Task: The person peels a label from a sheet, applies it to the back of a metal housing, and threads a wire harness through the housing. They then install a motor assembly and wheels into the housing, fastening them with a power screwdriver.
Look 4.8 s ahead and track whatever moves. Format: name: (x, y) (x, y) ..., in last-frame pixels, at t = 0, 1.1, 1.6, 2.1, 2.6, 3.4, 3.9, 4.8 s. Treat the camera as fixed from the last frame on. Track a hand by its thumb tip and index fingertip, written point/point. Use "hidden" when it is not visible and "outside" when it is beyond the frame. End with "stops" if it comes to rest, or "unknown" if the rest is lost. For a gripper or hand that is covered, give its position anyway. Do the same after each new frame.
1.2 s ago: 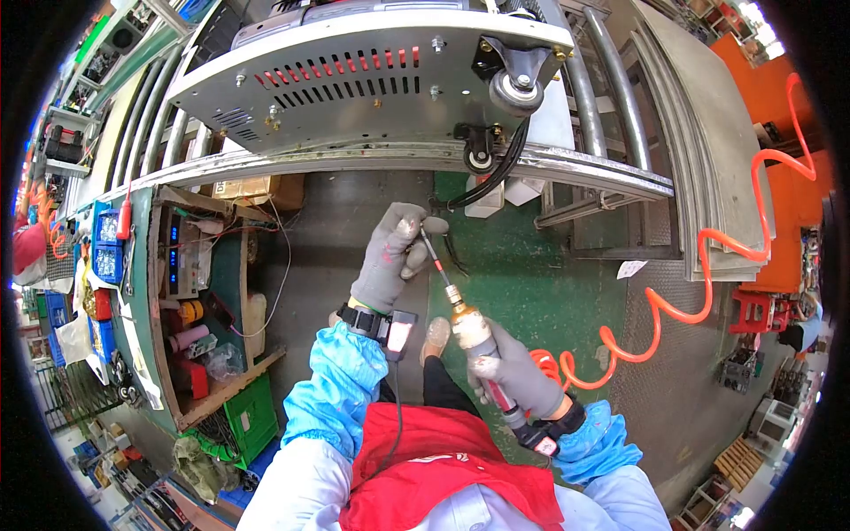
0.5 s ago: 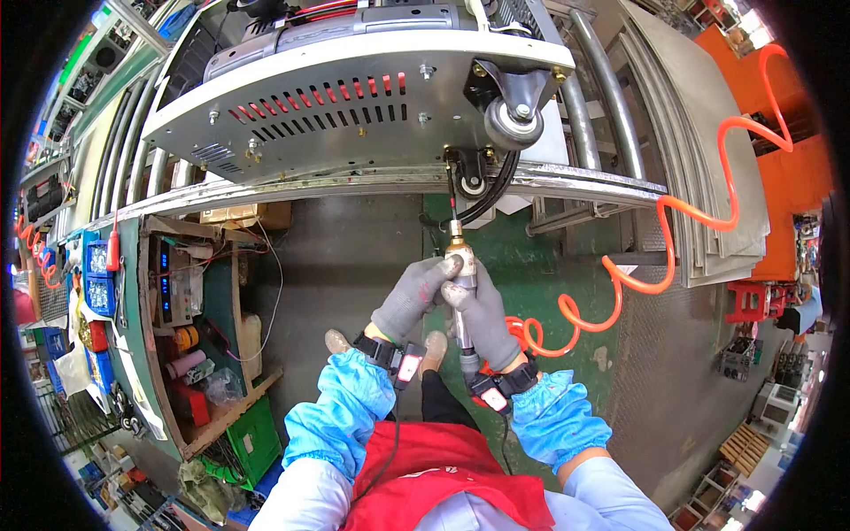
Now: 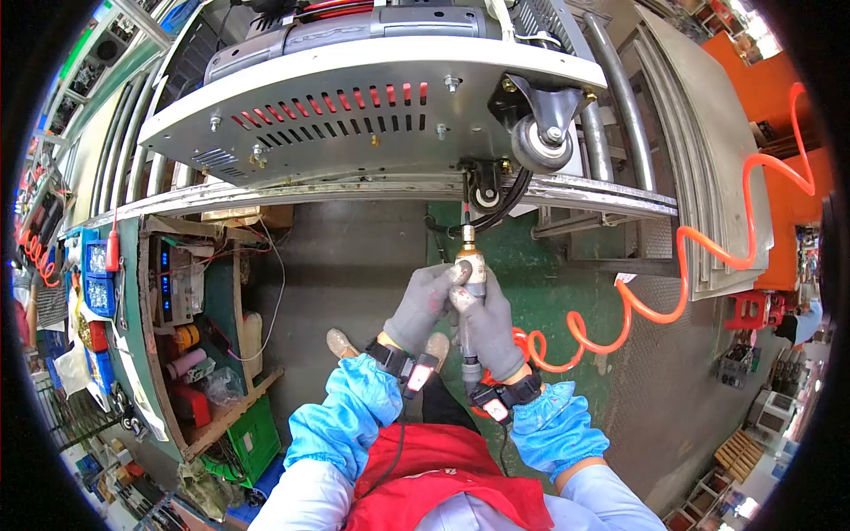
pneumatic screwdriver with orange coiled hose: (469, 276) (379, 434) (285, 475) (155, 433) (129, 415) (112, 404) (111, 380) (146, 324)
small caster wheel with black bracket: hidden hidden hidden (124, 437) (125, 415) (71, 342) (68, 280) (123, 166)
small brass screw: hidden (271, 349) (189, 404) (117, 387) (106, 370) (78, 336) (75, 264) hidden
left hand: (465, 265)/(475, 281) (258, 353)/(271, 333) (182, 405)/(186, 394) (131, 439)/(133, 438) (129, 418)/(136, 427) (70, 346)/(72, 344) (62, 289)/(72, 278) (108, 169)/(123, 154)
right hand: (459, 292)/(463, 269) (378, 474)/(381, 407) (295, 493)/(298, 475) (152, 447)/(169, 434) (123, 424)/(140, 417) (110, 426)/(118, 390) (104, 406)/(118, 361) (125, 345)/(157, 300)

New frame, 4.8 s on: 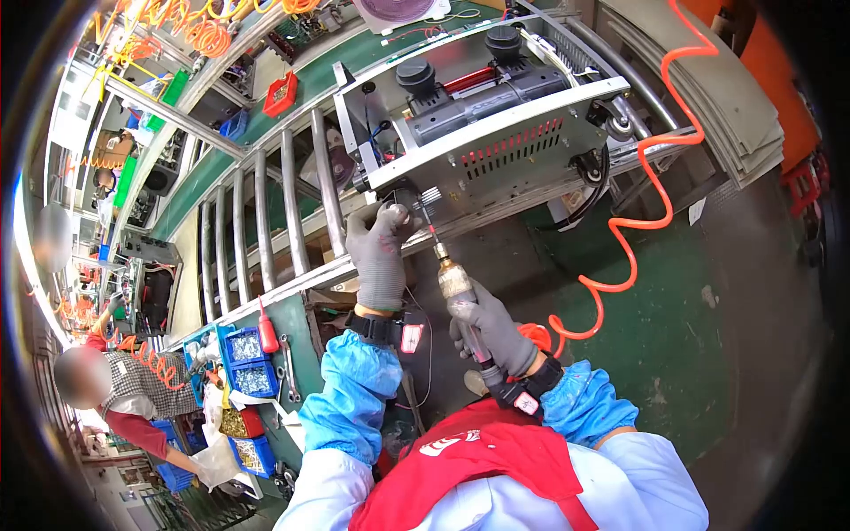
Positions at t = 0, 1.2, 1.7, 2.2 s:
pneumatic screwdriver with orange coiled hose: (458, 293) (457, 318) (427, 375) (350, 395)
small caster wheel with black bracket: (397, 208) (397, 218) (400, 233) (400, 233)
left hand: (392, 210)/(387, 202) (373, 246)/(374, 238) (243, 425)/(236, 428) (238, 414)/(233, 412)
right hand: (454, 309)/(450, 283) (452, 339)/(451, 309) (424, 390)/(426, 367) (347, 406)/(354, 390)

